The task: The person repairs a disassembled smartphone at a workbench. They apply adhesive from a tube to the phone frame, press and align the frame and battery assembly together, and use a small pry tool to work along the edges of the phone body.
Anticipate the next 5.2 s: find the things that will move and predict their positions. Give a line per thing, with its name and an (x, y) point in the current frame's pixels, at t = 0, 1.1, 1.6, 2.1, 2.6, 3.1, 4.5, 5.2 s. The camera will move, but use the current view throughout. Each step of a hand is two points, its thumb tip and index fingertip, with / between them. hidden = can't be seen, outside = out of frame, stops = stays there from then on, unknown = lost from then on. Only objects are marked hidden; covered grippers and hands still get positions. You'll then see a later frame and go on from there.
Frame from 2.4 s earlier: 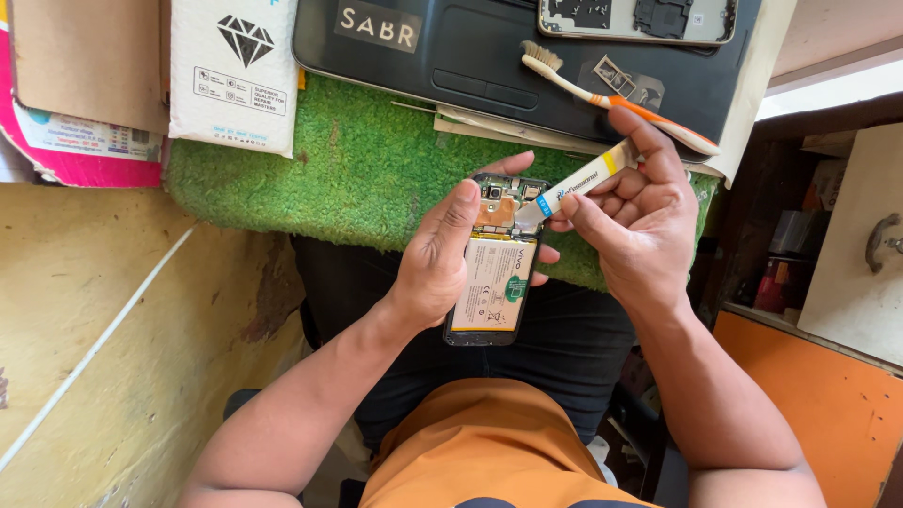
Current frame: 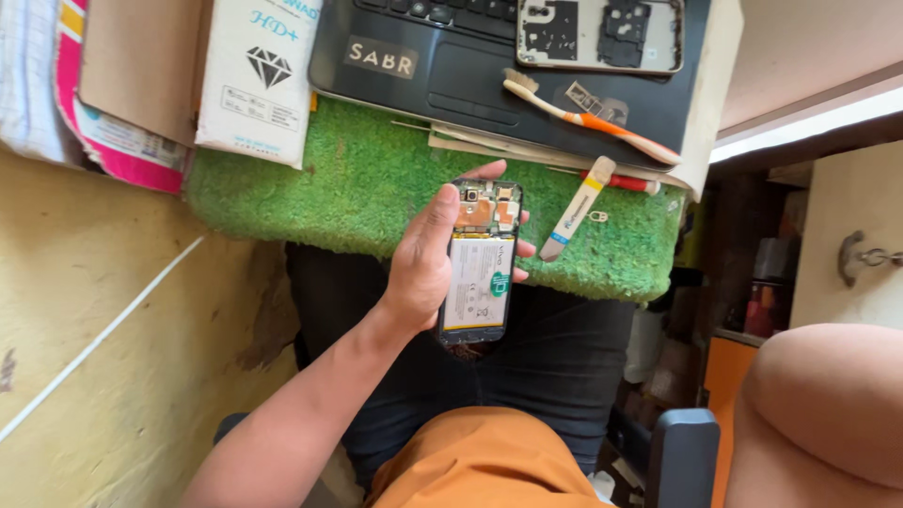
opened smartphone: (480, 262) (477, 264) (478, 262) (479, 263) (483, 269) (489, 274) (492, 278) (486, 270)
left hand: (443, 190)/(497, 168) (441, 186)/(499, 163) (440, 185)/(500, 163) (439, 190)/(499, 167) (450, 202)/(503, 179) (463, 211)/(513, 187) (475, 220)/(515, 187) (482, 219)/(508, 180)

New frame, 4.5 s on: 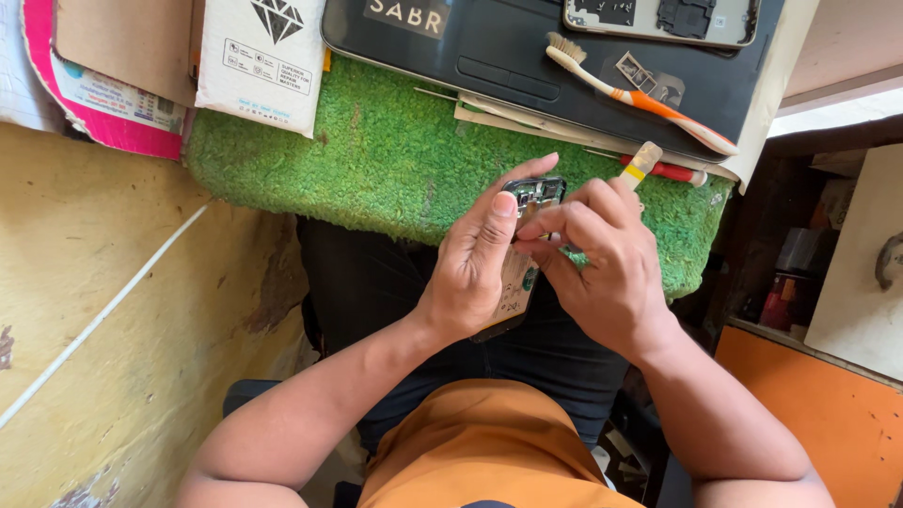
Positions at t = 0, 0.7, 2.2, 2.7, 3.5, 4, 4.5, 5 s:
flat metal pry tool: (636, 171) (636, 171) (636, 171) (636, 171) (636, 171) (636, 171) (672, 172) (660, 227)
left hand: (503, 199)/(548, 163) (509, 197)/(541, 154) (519, 237)/(540, 163) (522, 234)/(547, 173) (520, 231)/(543, 170) (518, 231)/(543, 165) (521, 235)/(543, 161) (519, 238)/(542, 165)
right hand: (529, 248)/(530, 232) (570, 211)/(584, 198) (538, 250)/(542, 224) (542, 252)/(543, 234) (543, 253)/(542, 235) (614, 193)/(709, 141) (660, 173)/(693, 140) (640, 234)/(684, 213)

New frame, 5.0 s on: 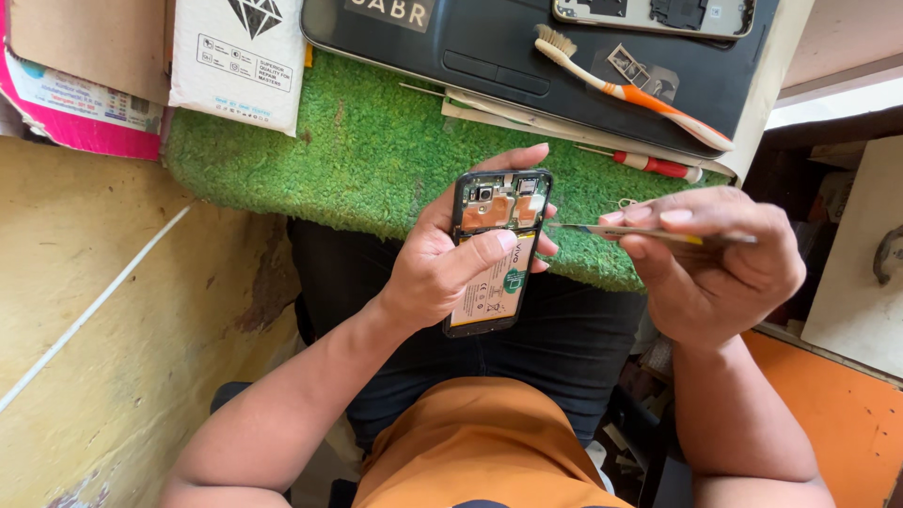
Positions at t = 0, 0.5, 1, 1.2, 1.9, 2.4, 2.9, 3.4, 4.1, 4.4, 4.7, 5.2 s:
opened smartphone: (497, 255) (504, 256) (503, 258) (507, 267) (517, 288) (513, 287) (514, 288) (513, 290) (503, 275) (513, 260) (520, 267) (507, 280)
flat metal pry tool: (649, 233) (615, 273) (674, 261) (691, 225) (666, 236) (653, 242) (655, 237) (723, 177) (644, 261) (615, 284) (592, 293) (653, 265)
left hand: (510, 237)/(533, 161) (517, 255)/(536, 182) (515, 255)/(537, 174) (520, 251)/(539, 169) (535, 265)/(556, 184) (531, 261)/(555, 180) (534, 262)/(560, 184) (530, 266)/(556, 183) (526, 254)/(537, 170) (538, 266)/(545, 182) (542, 282)/(557, 185) (528, 275)/(545, 176)
right hand: (634, 232)/(679, 210) (600, 263)/(631, 256) (648, 260)/(694, 251) (676, 219)/(739, 212) (640, 229)/(658, 213) (624, 222)/(643, 220) (633, 218)/(646, 206) (742, 175)/(736, 153) (588, 253)/(635, 226) (569, 258)/(610, 249) (564, 264)/(593, 263) (595, 253)/(644, 235)

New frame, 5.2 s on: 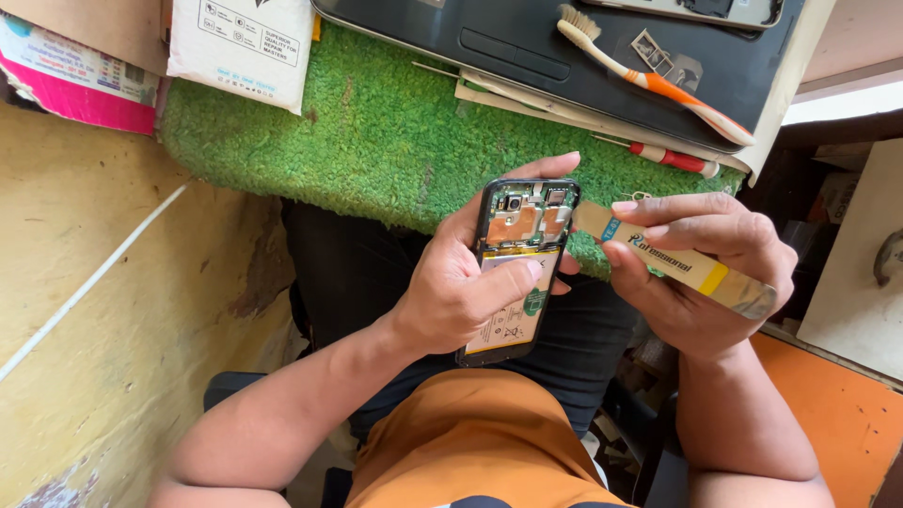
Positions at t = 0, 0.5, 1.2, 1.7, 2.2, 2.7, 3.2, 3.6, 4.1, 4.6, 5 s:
opened smartphone: (516, 271) (522, 279) (524, 291) (516, 291) (493, 191) (514, 193) (510, 198) stops
flat metal pry tool: (673, 260) (693, 263) (679, 267) (738, 194) (742, 162) (722, 180) (677, 233) (664, 248) (672, 209) (675, 211) (672, 223)
left hand: (539, 266)/(560, 164) (519, 253)/(570, 174) (487, 213)/(572, 181) (530, 268)/(556, 229) (504, 200)/(536, 126) (534, 210)/(557, 148) (519, 260)/(563, 195) (515, 255)/(540, 211) (522, 244)/(540, 222) (523, 248)/(544, 224) (524, 253)/(538, 225)
right hand: (608, 245)/(661, 229) (632, 248)/(679, 233) (618, 271)/(666, 232) (702, 200)/(709, 191) (709, 168)/(715, 153) (691, 177)/(700, 175) (625, 218)/(649, 214) (613, 214)/(634, 208) (628, 198)/(663, 177) (634, 205)/(669, 179) (631, 210)/(664, 194)

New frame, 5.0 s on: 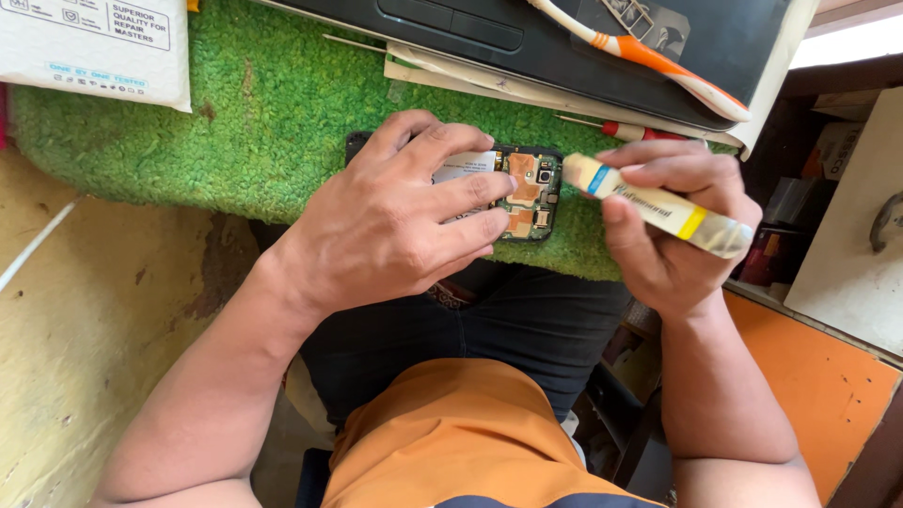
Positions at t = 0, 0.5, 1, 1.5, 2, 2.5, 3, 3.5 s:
flat metal pry tool: (655, 206) (646, 214) (643, 217) (642, 220) (637, 223) (646, 216) stops
right hand: (608, 192)/(646, 172) (594, 191)/(635, 180) (594, 195)/(636, 184) (587, 194)/(633, 187) (588, 193)/(630, 189) (591, 191)/(635, 187) (589, 192)/(636, 187) (601, 195)/(638, 181)

